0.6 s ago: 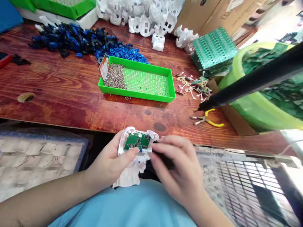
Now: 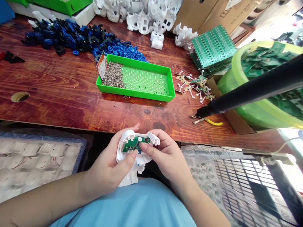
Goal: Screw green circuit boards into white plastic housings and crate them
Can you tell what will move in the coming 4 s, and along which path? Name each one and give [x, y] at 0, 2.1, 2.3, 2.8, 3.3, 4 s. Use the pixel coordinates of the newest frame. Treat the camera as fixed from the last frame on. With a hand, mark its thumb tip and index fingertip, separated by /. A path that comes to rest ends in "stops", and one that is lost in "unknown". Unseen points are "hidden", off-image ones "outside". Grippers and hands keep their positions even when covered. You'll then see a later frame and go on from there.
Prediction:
white plastic housing with green circuit board: [134, 154] hidden [89, 131] [110, 129] [125, 138] [129, 143]
blue round plastic button: hidden hidden [114, 47] [123, 138] [133, 144] [135, 161]
right hand: [142, 145]/[147, 142] [123, 39]/[129, 41] [114, 54]/[117, 50] [110, 144]/[124, 138] [122, 148]/[132, 139] [141, 156]/[144, 162]

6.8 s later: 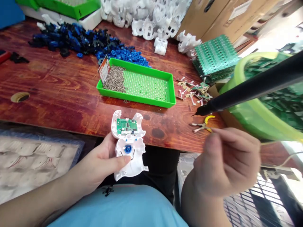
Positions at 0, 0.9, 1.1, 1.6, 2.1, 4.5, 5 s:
white plastic housing with green circuit board: [129, 143] [135, 122] stops
blue round plastic button: [128, 149] [134, 126] stops
small green circuit board with wire: hidden [196, 94] [192, 104] [160, 175] [150, 168] hidden [162, 179]
left hand: [132, 152]/[132, 130] [134, 126]/[119, 103] [132, 127]/[123, 103] [139, 170]/[164, 169] unknown
right hand: [229, 133]/[235, 130] [195, 99]/[196, 100] [228, 114]/[229, 111] [197, 161]/[196, 148] [160, 174]/[158, 173] unknown

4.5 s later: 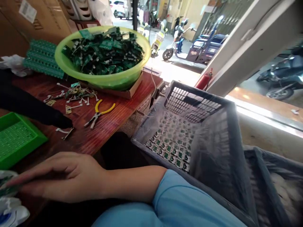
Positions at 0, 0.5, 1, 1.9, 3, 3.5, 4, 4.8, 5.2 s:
white plastic housing with green circuit board: [9, 199] [9, 199] [9, 199] [9, 199] [9, 199] [9, 199] [9, 199] [20, 203] [23, 218]
blue round plastic button: [2, 221] [2, 221] [2, 221] [2, 221] [2, 221] [2, 221] [2, 221] [9, 220] outside

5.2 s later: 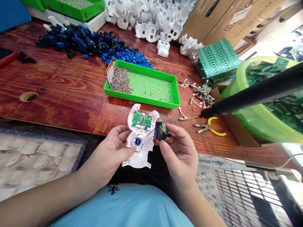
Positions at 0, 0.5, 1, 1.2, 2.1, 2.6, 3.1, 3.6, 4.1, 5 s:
white plastic housing with green circuit board: [141, 135] [140, 147] [137, 145] [137, 146] [136, 145] [140, 145] [143, 149] [134, 134] [141, 126] [140, 125]
blue round plastic button: [138, 142] [138, 152] hidden hidden hidden hidden hidden hidden hidden hidden
small green circuit board with wire: [164, 129] [151, 132] [144, 155] [141, 155] [134, 154] [139, 152] [140, 157] [134, 141] [140, 127] [139, 127]
black plastic bracket: [160, 132] [149, 140] [143, 167] [140, 167] [140, 160] [142, 158] [144, 164] [140, 148] [145, 133] [144, 132]
black electric screwdriver: [253, 93] [253, 93] [253, 93] [253, 93] [253, 93] [253, 93] [253, 93] [253, 93] [278, 51] [241, 28]
left hand: [141, 144]/[136, 128] [142, 155]/[139, 134] [141, 165]/[138, 132] [140, 172]/[139, 130] [143, 152]/[145, 129] [146, 152]/[149, 134] [147, 157]/[151, 140] [144, 143]/[142, 132] [149, 127]/[150, 124] [149, 126]/[148, 121]
right hand: [161, 141]/[168, 125] [153, 150]/[157, 129] [150, 174]/[148, 152] [148, 176]/[146, 151] [148, 162]/[139, 155] [151, 155]/[149, 144] [150, 159]/[147, 156] [260, 127]/[293, 117] [275, 47]/[263, 42] [210, 41]/[198, 56]

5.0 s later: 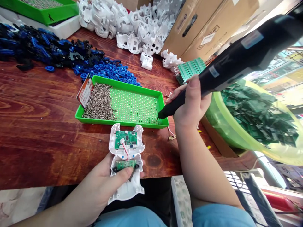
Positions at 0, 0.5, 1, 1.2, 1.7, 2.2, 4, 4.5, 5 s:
small green circuit board with wire: [126, 165] [126, 166] [126, 165] [126, 166] [125, 171] [125, 167] [124, 166] stops
black electric screwdriver: [227, 68] [218, 82] [200, 108] [200, 108] [200, 118] [219, 104] hidden hidden [243, 77]
left hand: [138, 164]/[136, 151] [137, 164]/[138, 155] [137, 164]/[138, 151] [138, 164]/[139, 151] [138, 169]/[135, 157] [137, 170]/[136, 153] [136, 176]/[138, 150] [134, 177]/[136, 151] [133, 173]/[136, 156]

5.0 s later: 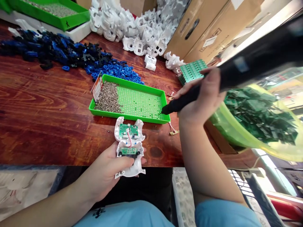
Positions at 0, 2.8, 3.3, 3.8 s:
left hand: [138, 157]/[141, 144] [142, 162]/[143, 141] [140, 164]/[144, 141] [142, 159]/[142, 143]

